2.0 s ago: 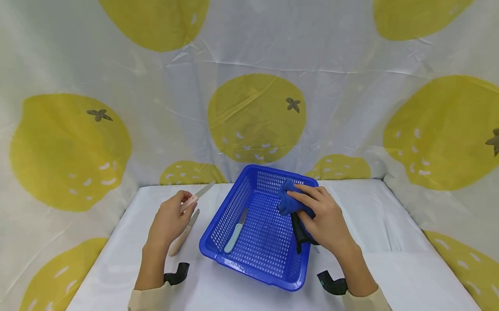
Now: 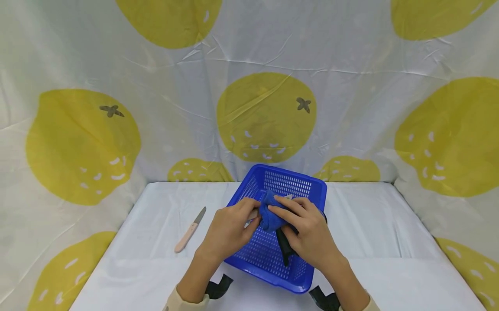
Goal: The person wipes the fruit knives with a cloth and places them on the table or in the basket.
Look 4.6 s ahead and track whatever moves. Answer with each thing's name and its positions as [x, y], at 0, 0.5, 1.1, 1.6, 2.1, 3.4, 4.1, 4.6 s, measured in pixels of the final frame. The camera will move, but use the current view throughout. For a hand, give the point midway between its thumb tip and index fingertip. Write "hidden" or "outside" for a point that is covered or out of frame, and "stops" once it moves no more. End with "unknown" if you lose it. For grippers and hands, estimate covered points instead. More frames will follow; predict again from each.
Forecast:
blue and black cloth: [274, 220] [280, 217] [291, 209] [294, 206] [275, 222] [295, 208] [289, 212] [274, 223]
right hand: [270, 216] [275, 211] [289, 202] [292, 201] [271, 218] [291, 201] [287, 206] [271, 218]

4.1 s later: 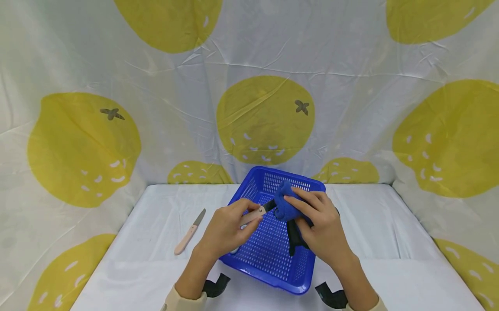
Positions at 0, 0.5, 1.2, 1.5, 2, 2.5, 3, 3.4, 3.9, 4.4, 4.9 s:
blue and black cloth: [288, 213] [273, 223] [282, 217] [293, 210] [305, 204] [282, 217] [273, 222] [281, 216] [292, 210] [301, 204] [276, 219]
right hand: [286, 207] [270, 218] [280, 210] [290, 203] [303, 198] [280, 211] [270, 216] [279, 209] [289, 203] [299, 198] [274, 213]

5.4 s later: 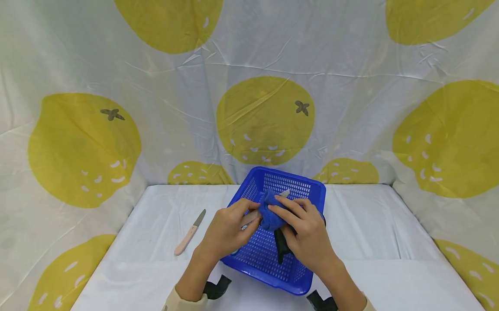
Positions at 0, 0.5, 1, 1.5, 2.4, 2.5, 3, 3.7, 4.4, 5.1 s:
pink-handled fruit knife: [253, 216] [258, 212] [258, 212] [255, 204] [251, 211] [248, 213] [253, 212] [256, 209] [255, 207] [250, 215]
blue and black cloth: [274, 221] [286, 213] [304, 204] [303, 204] [273, 222] [269, 224] [274, 220] [288, 210] [297, 206] [271, 223]
right hand: [271, 215] [284, 205] [302, 197] [301, 198] [269, 216] [266, 218] [270, 214] [286, 204] [295, 200] [267, 218]

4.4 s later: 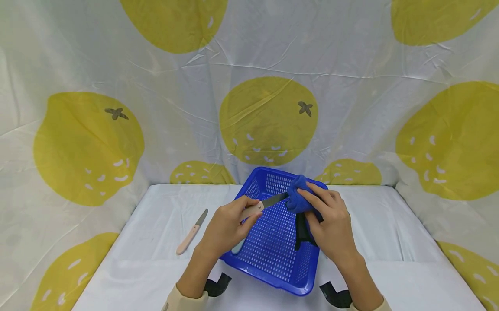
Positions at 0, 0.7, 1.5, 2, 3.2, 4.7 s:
blue and black cloth: [299, 206] [274, 223] [283, 216] [293, 209] [275, 223] [299, 207]
right hand: [298, 201] [269, 218] [281, 209] [292, 203] [271, 218] [298, 201]

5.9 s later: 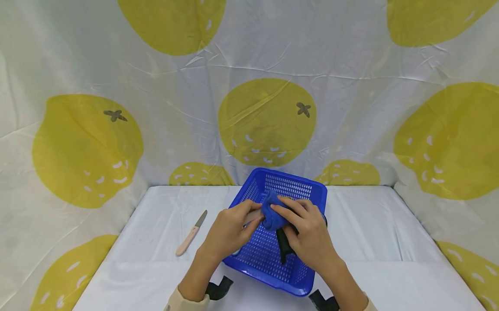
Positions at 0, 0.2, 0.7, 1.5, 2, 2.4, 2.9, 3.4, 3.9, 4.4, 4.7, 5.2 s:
pink-handled fruit knife: [256, 213] [259, 212] [259, 211] [258, 211] [252, 216] [259, 212] [259, 212] [259, 211] [253, 210] [253, 215] [260, 232] [266, 241]
blue and black cloth: [276, 221] [280, 219] [291, 212] [287, 216] [274, 223] [280, 219] [291, 212] [308, 205] [308, 205] [305, 206] stops
left hand: [257, 214] [257, 214] [256, 214] [256, 213] [256, 215] [257, 214] [257, 214] [256, 214] [251, 213] [251, 217] [253, 219] [233, 208]
right hand: [272, 215] [276, 213] [288, 205] [284, 210] [270, 218] [277, 213] [289, 205] [306, 198] [307, 198] [304, 199] stops

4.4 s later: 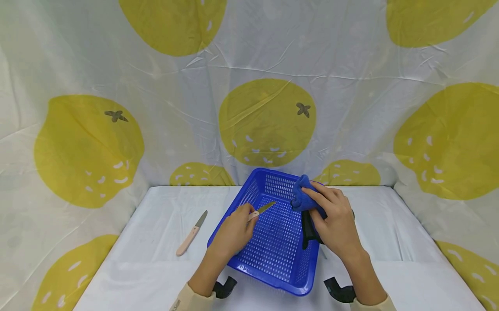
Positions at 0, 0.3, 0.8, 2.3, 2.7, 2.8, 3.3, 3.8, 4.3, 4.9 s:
pink-handled fruit knife: [253, 215] [260, 231] [266, 241] stops
pink-handled fruit knife: [193, 233] [193, 233] [193, 233] [192, 230] [193, 217] [195, 212] [203, 198] [231, 201] [255, 210] [255, 223]
blue and black cloth: [305, 206] [305, 206] [304, 207] [302, 208] [302, 208] [302, 208] [302, 208] [301, 208] [288, 215] [273, 224]
left hand: [251, 216] [253, 219] [233, 208] [185, 238] [187, 224] [189, 217] [201, 199] [231, 200] [248, 210] [253, 215]

